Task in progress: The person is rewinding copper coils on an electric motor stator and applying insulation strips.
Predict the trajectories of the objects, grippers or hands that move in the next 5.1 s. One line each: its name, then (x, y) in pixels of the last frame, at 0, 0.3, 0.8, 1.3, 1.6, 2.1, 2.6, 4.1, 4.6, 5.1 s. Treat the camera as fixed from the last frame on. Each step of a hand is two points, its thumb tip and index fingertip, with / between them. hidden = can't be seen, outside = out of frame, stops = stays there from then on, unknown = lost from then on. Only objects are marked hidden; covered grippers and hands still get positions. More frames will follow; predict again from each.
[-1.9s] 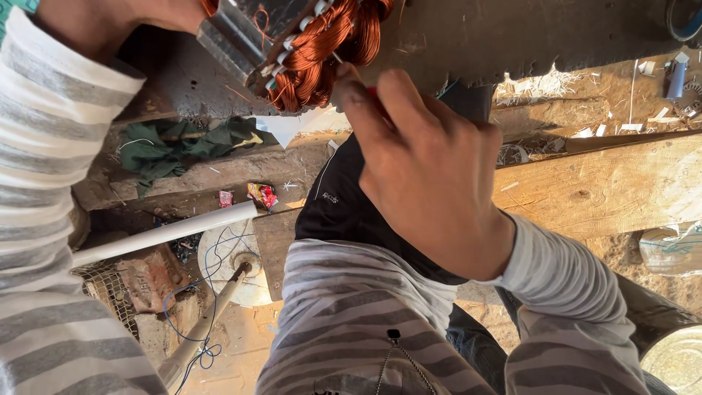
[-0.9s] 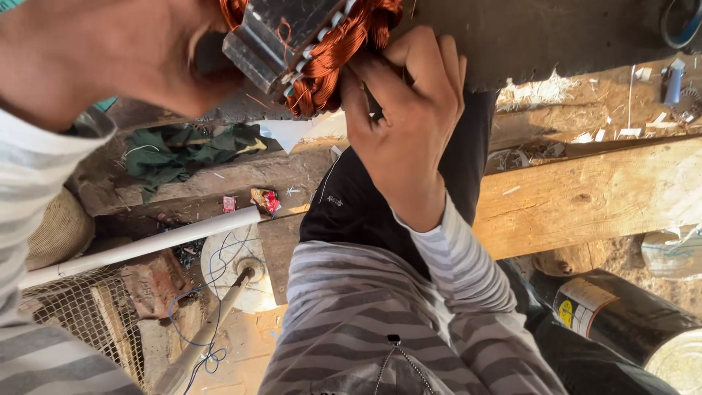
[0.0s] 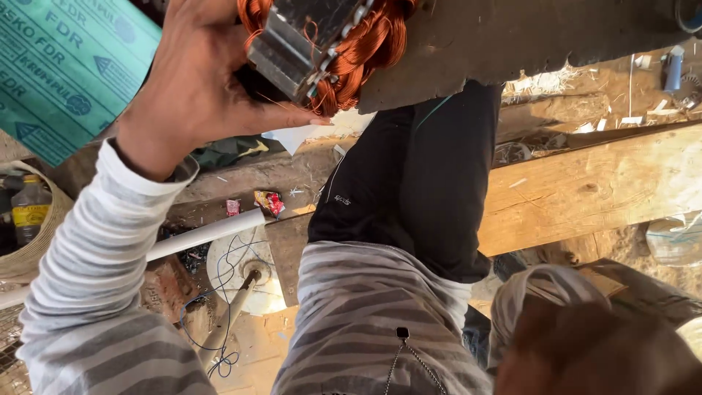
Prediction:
motor stator with copper coils: (324, 44) (324, 44) (331, 44) (327, 45) (330, 41) (330, 35) (323, 29) (341, 36) (285, 19) (316, 35)
left hand: (297, 133)/(265, 45) (302, 135)/(273, 47) (308, 131)/(289, 36) (305, 134)/(289, 40) (304, 129)/(288, 43) (331, 162)/outside (318, 54)/outside outside/(333, 0) outside/(251, 14) outside
right hand: (462, 184)/(452, 118) (446, 134)/(463, 108) (389, 71)/(386, 72) (384, 65)/(383, 73) (386, 66)/(381, 73) (372, 72)/(378, 65) (374, 64)/(371, 58) (325, 131)/(327, 89) (330, 48)/(312, 42) (375, 67)/(341, 84)

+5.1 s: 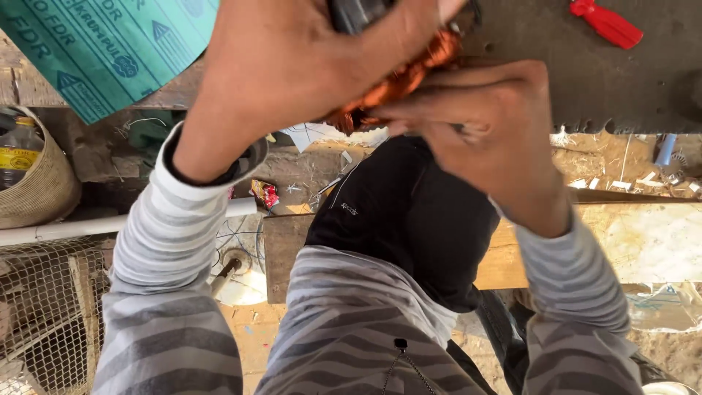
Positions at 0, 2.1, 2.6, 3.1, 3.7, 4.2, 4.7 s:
motor stator with copper coils: (378, 49) (400, 59) (400, 61) (412, 66) (398, 78) (375, 62) (411, 61)
left hand: (428, 7)/(422, 5) (462, 38)/(432, 37) (451, 37)/(432, 30) unknown
right hand: (419, 89)/(387, 98) (429, 102)/(403, 102) (430, 109)/(400, 111) (474, 152)/(457, 114) (371, 144)/(378, 125) (398, 99)/(376, 103) (403, 123)/(395, 121)

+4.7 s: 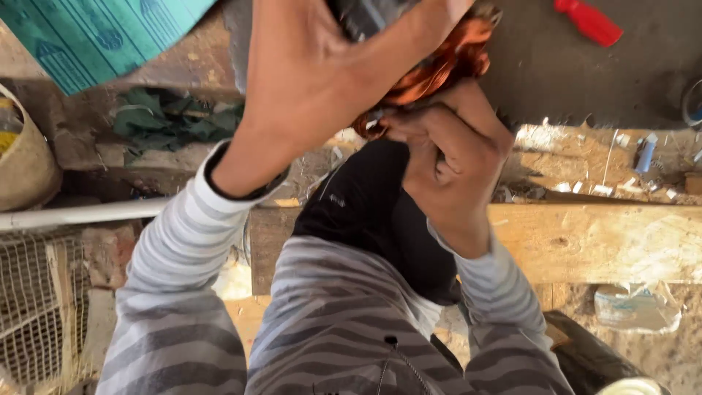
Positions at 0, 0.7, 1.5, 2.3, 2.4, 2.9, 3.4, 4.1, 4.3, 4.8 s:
motor stator with copper coils: (411, 49) (395, 48) (395, 37) (411, 44) (409, 37) (422, 35) (407, 34) (414, 24) (438, 23) (418, 27)
left hand: (432, 7)/(412, 16) outside/(404, 2) (412, 11)/outside outside (432, 4)/outside (451, 31)/outside outside (449, 24)/outside (470, 54)/outside (420, 19)/outside
right hand: (402, 114)/(394, 111) (392, 155)/(408, 139) (384, 137)/(395, 121) (413, 110)/(400, 112) (413, 116)/(397, 111) (403, 130)/(393, 118) (397, 106)/(390, 110) (511, 138)/(506, 113) (522, 87)/(548, 1) (382, 113)/(422, 87)

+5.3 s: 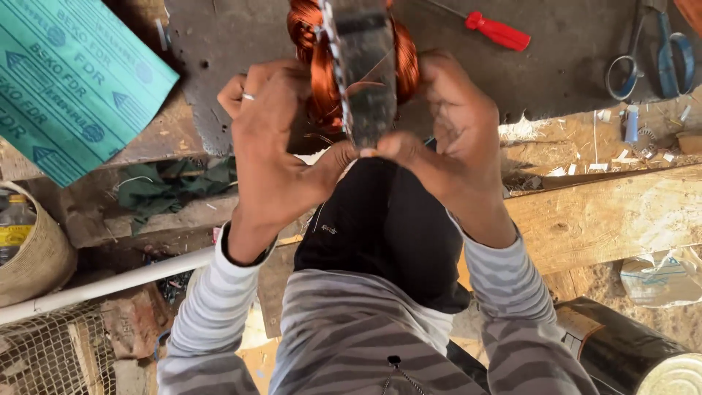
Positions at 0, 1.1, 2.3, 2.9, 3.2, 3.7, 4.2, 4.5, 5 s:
motor stator with copper coils: (356, 64) (387, 56) hidden hidden hidden hidden hidden hidden hidden
large metal scissors: (649, 38) (649, 38) hidden (576, 152) (468, 261) (436, 243) stops
white insulation paper strip: hidden hidden (357, 164) (396, 148) (408, 136) (420, 138) (416, 140) (416, 141) (422, 143)
left hand: (373, 149)/(326, 98) (284, 130)/(242, 84) (369, 194)/(356, 158) (407, 198)/(398, 169) (420, 187)/(420, 169) (421, 198)/(427, 189) (418, 199)/(426, 190) (420, 199)/(426, 193) (429, 202)/(431, 197)
right hand: (375, 148)/(385, 75) (369, 117)/(379, 65) unknown

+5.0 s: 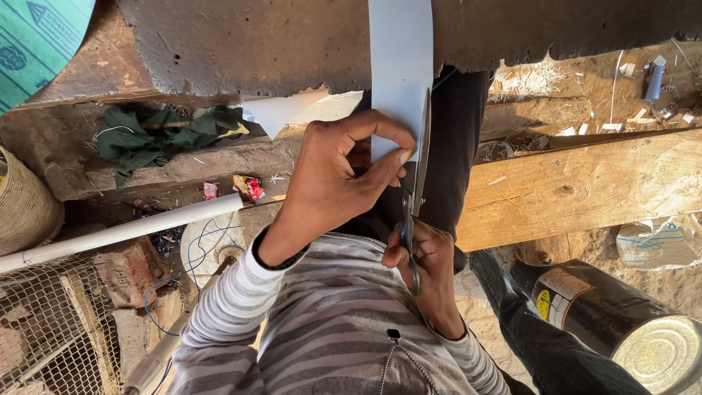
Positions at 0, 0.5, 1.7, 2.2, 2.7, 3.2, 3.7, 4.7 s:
large metal scissors: (415, 201) (419, 203) (419, 209) (429, 208) (591, 130) (555, 7) (468, 106) (451, 102)
white insulation paper strip: (400, 79) (402, 101) (403, 148) (411, 180) (406, 118) (397, 125) (335, 46) (383, 29)
left hand: (405, 154)/(409, 147) (412, 169)/(415, 162) (413, 153)/(424, 81) (427, 182)/(423, 76) (403, 148)/(312, 37) (402, 204)/(399, 155) (399, 36)/outside (447, 35)/outside
right hand: (383, 250)/(394, 253) (387, 245)/(396, 255) (382, 256)/(390, 258) (393, 253)/(387, 253) (464, 176)/(452, 187) (447, 131)/(453, 137) (422, 198)/(423, 173) (402, 183)/(407, 179)

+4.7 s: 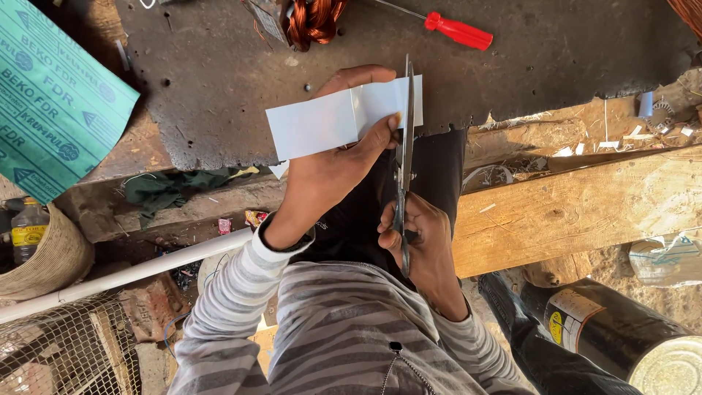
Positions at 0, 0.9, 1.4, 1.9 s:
large metal scissors: (404, 173) (455, 149) (404, 224) (402, 230)
white insulation paper strip: (346, 117) (368, 115) (374, 130) (371, 132)
left hand: (398, 118)/(389, 78) (378, 152)/(363, 129) (388, 186)/(392, 173) (385, 192)/(389, 182)
right hand: (375, 236)/(387, 224) (408, 211)/(405, 204) (396, 296)/(388, 268) (394, 297)/(389, 268)

